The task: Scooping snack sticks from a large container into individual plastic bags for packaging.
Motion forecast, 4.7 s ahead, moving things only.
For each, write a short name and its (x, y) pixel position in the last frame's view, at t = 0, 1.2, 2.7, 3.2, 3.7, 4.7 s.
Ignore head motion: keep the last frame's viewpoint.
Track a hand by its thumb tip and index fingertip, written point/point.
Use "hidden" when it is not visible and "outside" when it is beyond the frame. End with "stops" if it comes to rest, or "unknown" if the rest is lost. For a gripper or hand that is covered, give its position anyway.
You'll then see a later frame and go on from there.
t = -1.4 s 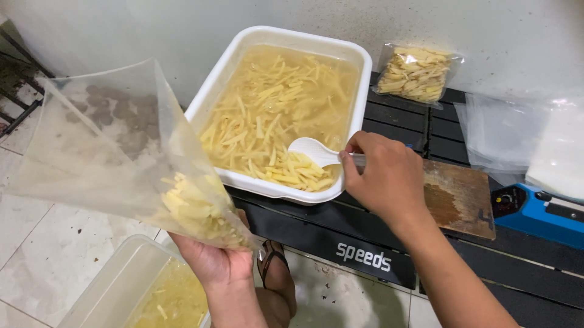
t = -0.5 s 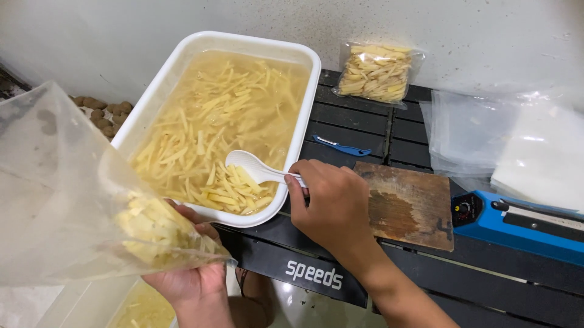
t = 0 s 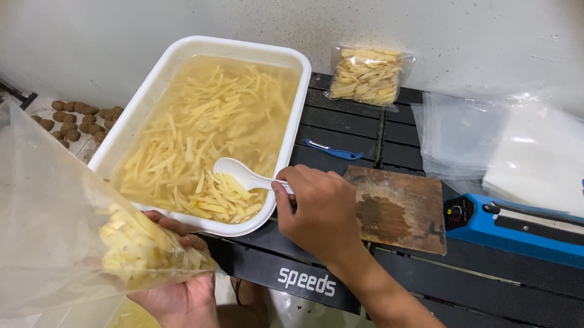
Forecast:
open clear plastic bag of potato sticks: (78, 228) (49, 241) outside outside (44, 215) (59, 211)
white plastic spoon: (254, 179) (256, 176) (252, 176) (256, 175) (266, 167) (268, 173)
left hand: (97, 262)/(139, 213) (92, 282)/(131, 216) outside/(64, 226) outside/(54, 220) (4, 303)/(79, 216) (16, 294)/(89, 207)
right hand: (278, 183)/(280, 187) (291, 178)/(294, 184) (287, 164)/(280, 167) (294, 167)/(283, 167) (307, 161)/(298, 162) (307, 162)/(298, 169)

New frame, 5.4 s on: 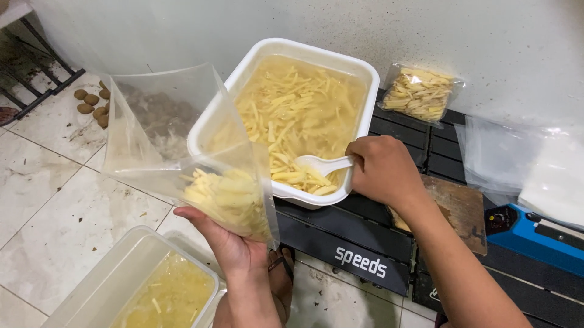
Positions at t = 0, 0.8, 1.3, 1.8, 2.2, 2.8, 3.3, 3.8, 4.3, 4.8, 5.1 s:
open clear plastic bag of potato sticks: (193, 159) (188, 214) (196, 217) (184, 222) (192, 217) (193, 216) (190, 203) (160, 178) (222, 173) (216, 168) (221, 168)
white plastic spoon: (332, 165) (342, 159) (342, 159) (342, 159) (342, 159) (342, 159) (342, 159) (326, 161) (331, 156) (341, 155) (345, 154)
left hand: (178, 214)/(208, 163) (196, 226)/(205, 193) (183, 199)/(188, 187) (172, 201)/(179, 194) (180, 195)/(196, 200) (190, 198)/(202, 196) (175, 230)/(218, 188) (162, 227)/(183, 187) (165, 221)/(193, 177) (161, 219)/(187, 175) (167, 218)/(188, 173)
right hand: (360, 161)/(350, 162) (444, 105)/(469, 99) (421, 107)/(445, 96) (421, 109)/(448, 94) (420, 111)/(449, 95) (423, 104)/(445, 91) (414, 88)/(409, 96) (338, 155)/(346, 152) (342, 147)/(347, 153) (354, 145)/(361, 150) (361, 141)/(372, 150)

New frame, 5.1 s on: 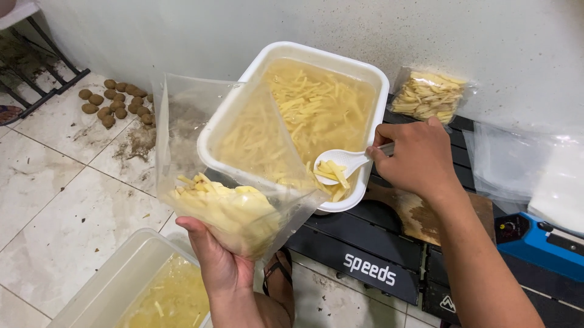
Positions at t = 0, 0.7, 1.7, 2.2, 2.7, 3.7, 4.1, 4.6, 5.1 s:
open clear plastic bag of potato sticks: (233, 173) (222, 175) (274, 158) (255, 159) (331, 172) (445, 206) (427, 209) (446, 232) (477, 243)
white plastic spoon: (356, 159) (350, 168) (365, 163) (364, 168) (480, 182) (505, 239) (510, 240) outside (565, 277)
left hand: (180, 224)/(198, 177) (177, 223)/(203, 178) (223, 188)/(239, 165) (209, 201)/(231, 162) (314, 225)/(295, 172) (418, 223)/(407, 199) (397, 219)/(384, 198) (415, 243)/(395, 214) (454, 265)/(427, 226)
right hand: (373, 147)/(383, 156) (366, 158)/(378, 167) (379, 157)/(387, 164) (384, 164)/(389, 171) (515, 183)/(524, 198) (528, 240)/(531, 255) (537, 248)/(540, 259) outside outside

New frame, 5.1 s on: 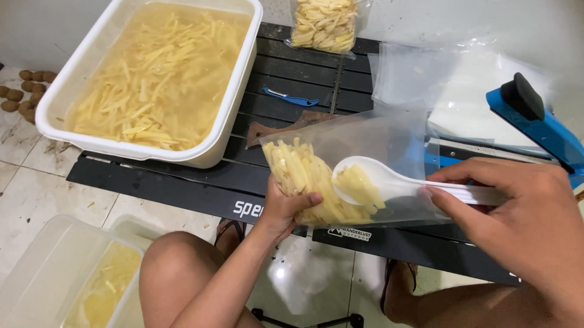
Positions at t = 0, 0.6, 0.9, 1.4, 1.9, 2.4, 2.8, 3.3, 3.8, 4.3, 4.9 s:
open clear plastic bag of potato sticks: (351, 170) (348, 164) (344, 161) (349, 162) (356, 171) (367, 179) (371, 190) (372, 194) (361, 184) (368, 189) (377, 195)
white plastic spoon: (415, 187) (431, 183) (430, 183) (448, 166) (446, 184) (425, 186) (428, 191) (426, 198) (431, 193) (427, 189) (428, 198)
left hand: (322, 196)/(311, 163) (320, 187)/(303, 156) (318, 182)/(305, 154) (315, 183)/(304, 152) (316, 189)/(307, 158) (320, 192)/(313, 160) (325, 197)/(325, 170) (329, 203)/(326, 171) (322, 195)/(315, 161) (326, 199)/(320, 166) (332, 208)/(329, 172)
right hand: (431, 190)/(436, 186) (453, 177)/(449, 169) (470, 169)/(446, 170) (547, 167)/(498, 164) (537, 182)/(497, 175) (471, 201)/(450, 184) (468, 205)/(450, 190) (465, 211)/(446, 194) (471, 211)/(452, 192) (465, 202)/(450, 187) (466, 213)/(449, 194)

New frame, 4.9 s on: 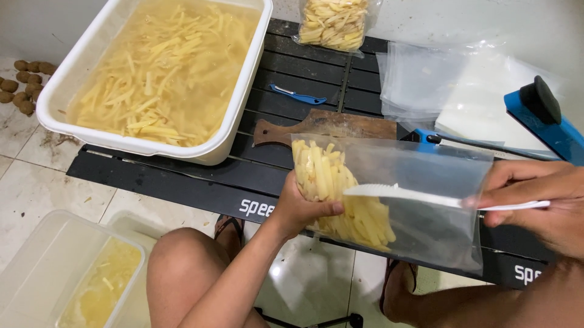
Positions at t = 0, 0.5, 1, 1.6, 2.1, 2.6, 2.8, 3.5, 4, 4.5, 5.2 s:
open clear plastic bag of potato sticks: (388, 196) (381, 177) (371, 167) (363, 150) (318, 130) (175, 125) (66, 134) (17, 136) outside outside outside
white plastic spoon: (440, 200) (444, 190) (452, 174) (453, 158) (507, 85) (319, 65) (232, 59) (205, 79) (197, 88) (195, 89) (179, 72)
left hand: (343, 208)/(338, 172) (334, 191)/(334, 166) (327, 187)/(325, 157) (324, 196)/(312, 145) (248, 172)/(267, 136) (82, 190)/(158, 131) (12, 196)/(94, 120) (30, 211)/(98, 149) (1, 228)/(70, 168) (24, 212)/(87, 161) (35, 212)/(93, 166)
right hand: (478, 215)/(462, 196) (478, 206)/(462, 188) (493, 184)/(477, 171) (526, 165)/(495, 156) (545, 161)/(515, 127) (359, 102)/(339, 84) (248, 61)/(261, 63) (221, 67)/(227, 62) (214, 72)/(218, 82) (208, 71)/(215, 85) (195, 48)/(207, 62)

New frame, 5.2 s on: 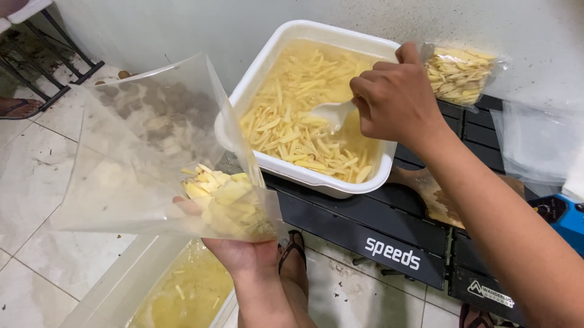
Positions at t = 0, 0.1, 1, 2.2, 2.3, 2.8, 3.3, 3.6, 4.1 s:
open clear plastic bag of potato sticks: (173, 164) (173, 164) (180, 162) (214, 151) (206, 153) (195, 153) (200, 153) (206, 151) (213, 150)
white plastic spoon: (341, 110) (335, 120) (359, 118) (351, 131) (352, 130) (370, 125) (365, 140) (370, 139) (365, 147)
left hand: (206, 219)/(247, 183) (205, 220)/(246, 184) (204, 214)/(244, 184) (203, 215)/(243, 188) (200, 215)/(240, 188) (197, 217)/(239, 191) (193, 218)/(235, 192) stops
right hand: (365, 92)/(372, 106) (359, 107)/(359, 117) (376, 110)/(377, 110) (367, 124)/(371, 128) (370, 122)/(373, 125) (386, 113)/(395, 114) (376, 128)/(384, 133) (383, 129)/(390, 131) (383, 135)/(390, 137)

